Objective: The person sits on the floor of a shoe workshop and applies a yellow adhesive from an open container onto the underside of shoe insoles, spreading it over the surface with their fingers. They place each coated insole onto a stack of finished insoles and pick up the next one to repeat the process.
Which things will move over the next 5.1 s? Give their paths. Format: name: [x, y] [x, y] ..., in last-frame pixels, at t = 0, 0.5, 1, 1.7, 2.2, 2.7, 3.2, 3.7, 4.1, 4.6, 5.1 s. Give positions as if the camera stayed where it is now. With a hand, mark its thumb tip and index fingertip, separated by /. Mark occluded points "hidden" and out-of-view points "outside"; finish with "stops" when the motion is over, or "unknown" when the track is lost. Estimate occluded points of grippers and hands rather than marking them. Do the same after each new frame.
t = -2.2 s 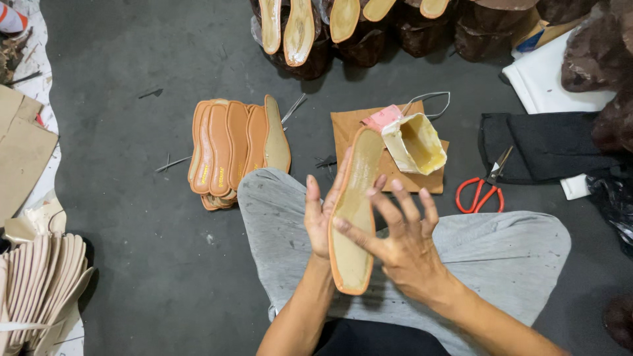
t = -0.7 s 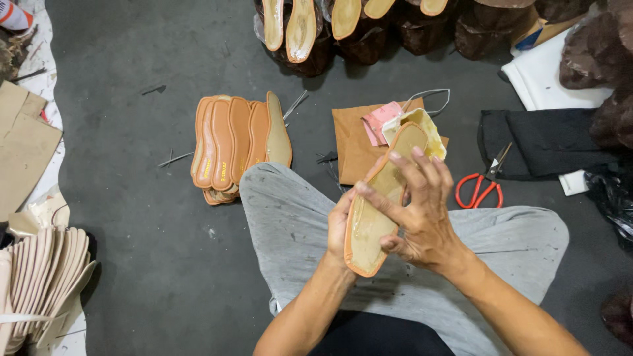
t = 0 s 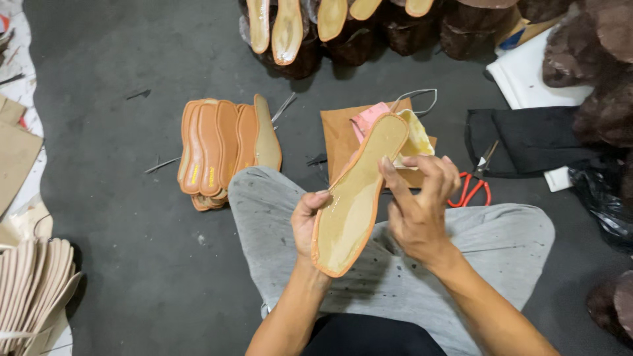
orange insole with tan underside: [360, 194] [349, 183] [345, 175] [311, 175] [355, 181] [416, 187] [507, 17] outside outside outside outside
left hand: [320, 192]/[363, 167] [311, 189]/[348, 147] [310, 179]/[343, 134] [296, 182]/[288, 146] [321, 184]/[345, 139] [369, 190]/[397, 184] [454, 63]/[471, 39] outside outside [347, 123]/[351, 107] [258, 152]/[250, 141]
right hand: [399, 199]/[380, 165] [389, 213]/[359, 196] [380, 215]/[349, 198] [381, 235]/[334, 226] [380, 187]/[350, 178] [495, 150]/[500, 140] [508, 169]/[537, 159] [491, 162]/[515, 148] [486, 164]/[513, 147] [478, 169]/[507, 150] [467, 175]/[488, 148]

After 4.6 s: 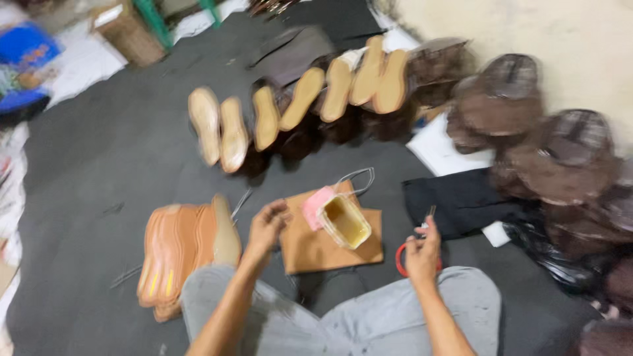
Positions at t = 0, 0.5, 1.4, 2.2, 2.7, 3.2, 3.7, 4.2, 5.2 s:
orange insole with tan underside: [226, 233] [220, 228] [251, 263] [302, 272] [300, 269] [315, 272] [317, 294] [292, 272] [299, 325]
left hand: [282, 217]/[285, 202] [204, 257]/[197, 247] [192, 281]/[218, 256] [260, 276]/[276, 248] [232, 270]/[273, 245] [246, 273]/[288, 249] [274, 278]/[300, 265] [230, 287]/[260, 256] [226, 308]/[271, 282]
right hand: [412, 239]/[430, 218] [398, 247]/[407, 221] [315, 238]/[331, 220] [301, 274]/[297, 254] outside/[267, 303] outside/[259, 329] outside [273, 343]/[288, 262] [284, 280]/[245, 267]

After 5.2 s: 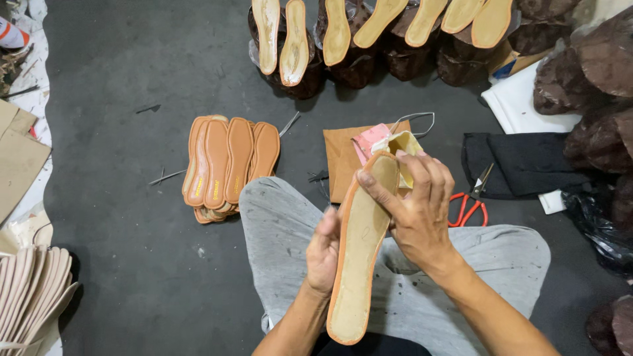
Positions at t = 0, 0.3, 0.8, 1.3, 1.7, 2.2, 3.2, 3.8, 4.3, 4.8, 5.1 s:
orange insole with tan underside: [362, 247] [353, 237] [331, 240] [350, 227] [359, 220] [370, 222] [363, 209] [358, 216] [345, 251] [353, 266] [347, 248]
left hand: [327, 211]/[370, 196] [306, 200]/[358, 180] [316, 216]/[337, 203] [330, 220]/[346, 189] [327, 207]/[356, 177] [323, 196]/[375, 180] [343, 202]/[362, 166] [316, 190]/[360, 183] [329, 215]/[339, 173] [341, 222]/[363, 179] [310, 197]/[354, 170]
right hand: [387, 197]/[360, 173] [379, 214]/[343, 201] [390, 169]/[400, 153] [422, 189]/[414, 186] [388, 248]/[352, 222] [394, 215]/[359, 209] [382, 262]/[337, 256] [387, 249]/[407, 162] [393, 209]/[372, 168] [397, 194]/[368, 169] [387, 212]/[344, 203]

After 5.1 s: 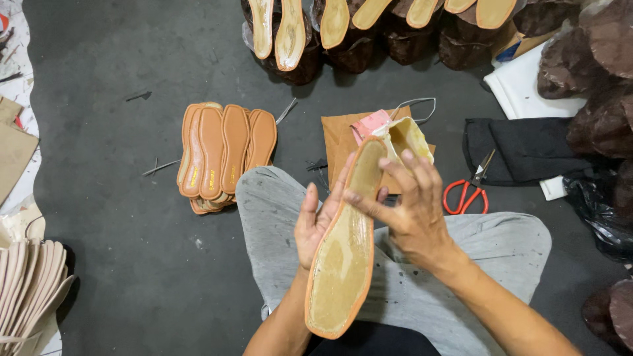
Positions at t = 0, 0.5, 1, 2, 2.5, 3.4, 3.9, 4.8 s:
orange insole with tan underside: [349, 239] [330, 235] [358, 210] [359, 195] [357, 199] [479, 104] outside outside
left hand: [310, 188]/[356, 159] [319, 207]/[340, 185] [336, 202]/[363, 170] [309, 178]/[367, 157] [315, 182]/[365, 167] [440, 145]/[449, 115] outside [414, 143]/[421, 125]
right hand: [390, 201]/[345, 193] [392, 163]/[403, 152] [396, 211]/[379, 194] [385, 246]/[340, 235] [395, 244]/[354, 226] [552, 156]/[595, 135] [485, 160]/[512, 133] [484, 160]/[507, 136]

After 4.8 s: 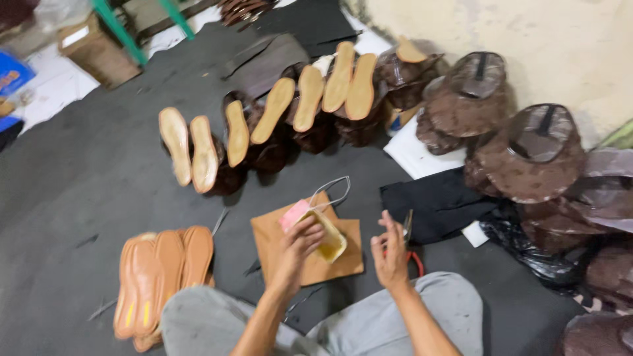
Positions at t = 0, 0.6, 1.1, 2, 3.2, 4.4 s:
orange insole with tan underside: [170, 269] [170, 269] [170, 267] [257, 299] [270, 304] [260, 306]
left hand: [306, 239]/[312, 220] [155, 291]/[149, 280] [161, 289]/[148, 267] [194, 313]/[233, 282] [196, 313]/[226, 283] [175, 325]/[200, 281]
right hand: [376, 237]/[387, 211] [320, 271]/[322, 242] [294, 270]/[307, 245] outside/[227, 305] outside outside/[263, 284]

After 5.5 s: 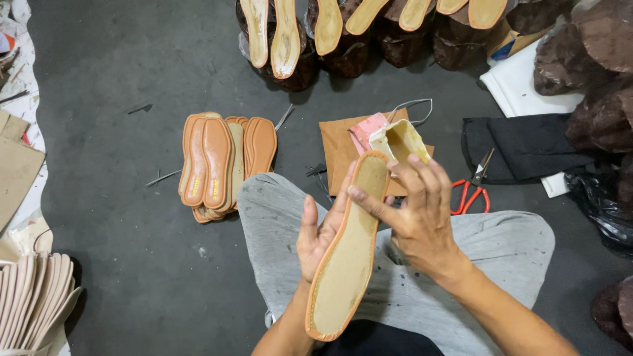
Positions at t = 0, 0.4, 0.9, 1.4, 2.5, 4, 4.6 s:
orange insole with tan underside: [349, 245] [326, 233] [325, 232] [357, 217] [357, 207] [341, 209] [329, 226]
left hand: [301, 195]/[359, 163] [298, 191]/[328, 170] [305, 212]/[318, 200] [330, 212]/[356, 172] [328, 194]/[355, 161] [297, 199]/[319, 167] [303, 210]/[322, 180]
right hand: [392, 202]/[353, 187] [395, 211]/[366, 190] [395, 158]/[407, 152] [418, 246]/[363, 211] [359, 298]/[332, 255] [378, 198]/[389, 160] [406, 162]/[409, 172]

